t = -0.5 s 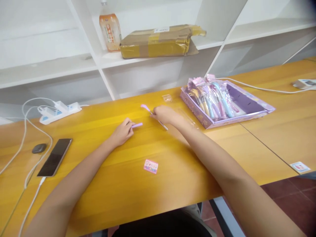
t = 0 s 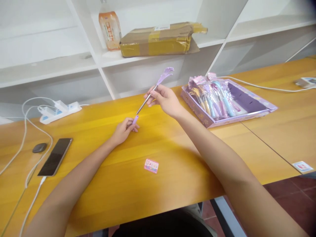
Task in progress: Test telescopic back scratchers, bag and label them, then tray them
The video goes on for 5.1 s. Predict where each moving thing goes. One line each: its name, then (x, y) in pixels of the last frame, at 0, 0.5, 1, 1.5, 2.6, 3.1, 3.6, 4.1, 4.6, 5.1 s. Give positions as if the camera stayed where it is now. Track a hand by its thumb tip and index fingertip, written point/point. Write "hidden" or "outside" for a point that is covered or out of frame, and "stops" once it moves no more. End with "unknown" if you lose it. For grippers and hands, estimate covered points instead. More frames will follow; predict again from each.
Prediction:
purple telescopic back scratcher: (151, 94) (149, 97) (147, 99) (143, 108) (137, 113) (132, 109) (133, 112) (135, 111) (136, 97) (138, 93)
left hand: (135, 125)/(134, 123) (135, 125)/(134, 124) (136, 126)/(137, 125) (136, 127)/(136, 126) (131, 122)/(130, 119) (122, 115)/(124, 117) (124, 117)/(123, 117) (125, 117)/(125, 116) (100, 107)/(98, 107) (79, 105)/(78, 104)
right hand: (147, 90)/(149, 94) (144, 93)/(147, 97) (143, 97)/(145, 99) (137, 112)/(140, 112) (136, 109)/(138, 107) (143, 107)/(143, 103) (142, 109)/(141, 109) (142, 107)/(144, 109) (172, 86)/(172, 90) (199, 80)/(196, 80)

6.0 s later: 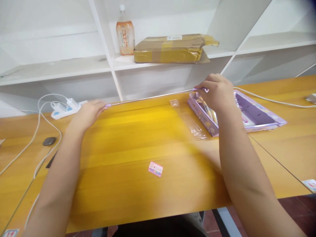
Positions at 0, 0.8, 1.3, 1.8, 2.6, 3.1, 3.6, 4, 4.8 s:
purple telescopic back scratcher: (151, 97) (144, 116) (142, 117) (143, 112) (146, 98) (149, 99) (142, 115) stops
left hand: (107, 107)/(109, 108) (134, 121)/(134, 122) (133, 121)/(134, 121) (126, 115)/(125, 116) (93, 104)/(91, 104) (98, 105)/(97, 106) (133, 116)/(131, 118) (134, 119)/(132, 120) (133, 119)/(130, 119)
right hand: (197, 89)/(196, 90) (152, 112)/(154, 116) (151, 114)/(153, 116) (156, 108)/(158, 110) (202, 93)/(200, 92) (201, 94)/(199, 93) (153, 110)/(153, 115) (150, 115)/(151, 117) (151, 114)/(153, 115)

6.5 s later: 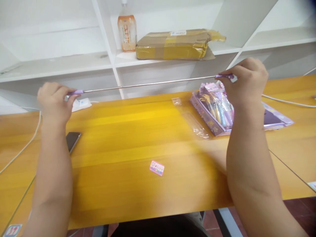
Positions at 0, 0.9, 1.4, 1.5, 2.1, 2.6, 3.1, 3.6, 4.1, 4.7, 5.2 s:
purple telescopic back scratcher: (150, 84) (148, 114) (146, 123) (146, 123) (146, 120) (143, 116) (140, 114) (139, 115) (139, 115) (144, 121) (145, 118)
clear plastic bag: (190, 118) (190, 118) (190, 118) (190, 118) (189, 119) (177, 124) (175, 121) (160, 126) (166, 123) (150, 119) (138, 108)
left hand: (80, 93)/(73, 92) (139, 119)/(138, 119) (140, 127)/(140, 126) (140, 127)/(140, 126) (139, 124)/(141, 120) (136, 123)/(142, 122) (135, 121)/(139, 123) (136, 123)/(139, 124) (136, 123)/(139, 124) (133, 115)/(144, 127) (146, 123)/(145, 125)
right hand: (219, 74)/(220, 74) (154, 109)/(157, 113) (150, 121)/(152, 122) (151, 121)/(152, 122) (183, 109)/(190, 107) (168, 120)/(179, 121) (170, 120)/(173, 119) (162, 124)/(167, 123) (166, 122)/(167, 123) (150, 109)/(152, 111) (145, 112)/(148, 115)

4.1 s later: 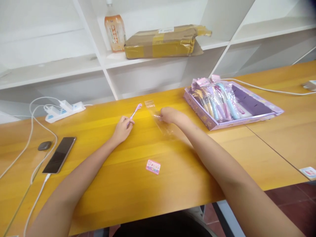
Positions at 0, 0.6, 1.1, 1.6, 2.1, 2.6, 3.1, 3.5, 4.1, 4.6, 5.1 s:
purple telescopic back scratcher: (133, 115) (137, 122) (139, 118) (154, 104) (141, 123) (140, 122) (140, 122) (140, 123) (139, 121) (124, 114) (120, 115)
clear plastic bag: (160, 121) (141, 119) (130, 108) (121, 110) (106, 108) (108, 109) (105, 106) (105, 107) (111, 109) (101, 106) (107, 110)
left hand: (131, 124)/(134, 124) (126, 116)/(139, 127) (140, 123)/(139, 126) (132, 117)/(133, 118) (116, 107)/(118, 108) (119, 109)/(123, 109) (117, 109)/(122, 108) (116, 108)/(120, 107) (124, 110)/(128, 111) (112, 105)/(117, 107) (122, 110)/(126, 112)
right hand: (161, 121)/(162, 121) (142, 109)/(144, 111) (138, 112)/(141, 115) (149, 103)/(148, 107) (142, 126)/(148, 128) (139, 125)/(146, 126) (140, 126)/(146, 126) (140, 126)/(147, 126) (138, 124)/(143, 127) (137, 121)/(141, 126) (136, 124)/(138, 126)

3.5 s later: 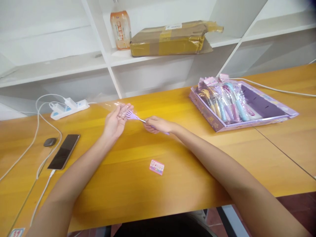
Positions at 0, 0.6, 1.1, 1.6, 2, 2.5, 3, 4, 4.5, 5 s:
purple telescopic back scratcher: (145, 122) (144, 120) (128, 112) (124, 113) (123, 107) (128, 110) (129, 109) (133, 127) (127, 137) (125, 149)
clear plastic bag: (110, 105) (116, 107) (106, 104) (111, 108) (121, 106) (126, 106) (127, 106) (132, 124) (128, 137) (125, 151)
pink label card: (157, 167) (157, 167) (157, 167) (157, 167) (157, 167) (157, 167) (157, 167) (157, 167) (157, 167) (157, 138)
left hand: (120, 106)/(124, 106) (128, 108)/(132, 109) (117, 103)/(122, 105) (127, 108)/(130, 111) (139, 116)/(140, 117) (139, 120)/(139, 119) (144, 128)/(141, 128) (128, 111)/(128, 112) (123, 110)/(123, 114) (131, 114)/(132, 119)
right hand: (144, 125)/(151, 125) (142, 123)/(148, 126) (142, 120)/(145, 125) (140, 123)/(142, 125) (138, 124)/(141, 119) (139, 128)/(140, 127) (139, 124)/(144, 123) (142, 142)/(145, 139) (159, 169)/(157, 159) (153, 143)/(156, 137)

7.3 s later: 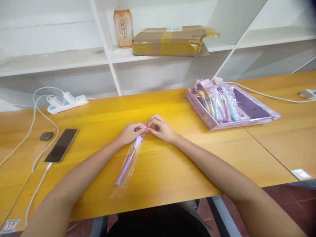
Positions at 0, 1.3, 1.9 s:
purple telescopic back scratcher: (129, 160) (132, 161) (136, 162)
clear plastic bag: (129, 163) (132, 163) (136, 164)
left hand: (146, 129)/(147, 130) (147, 133)/(144, 114) (146, 128)/(146, 125)
right hand: (148, 129)/(149, 128) (152, 120)/(152, 120) (145, 132)/(150, 132)

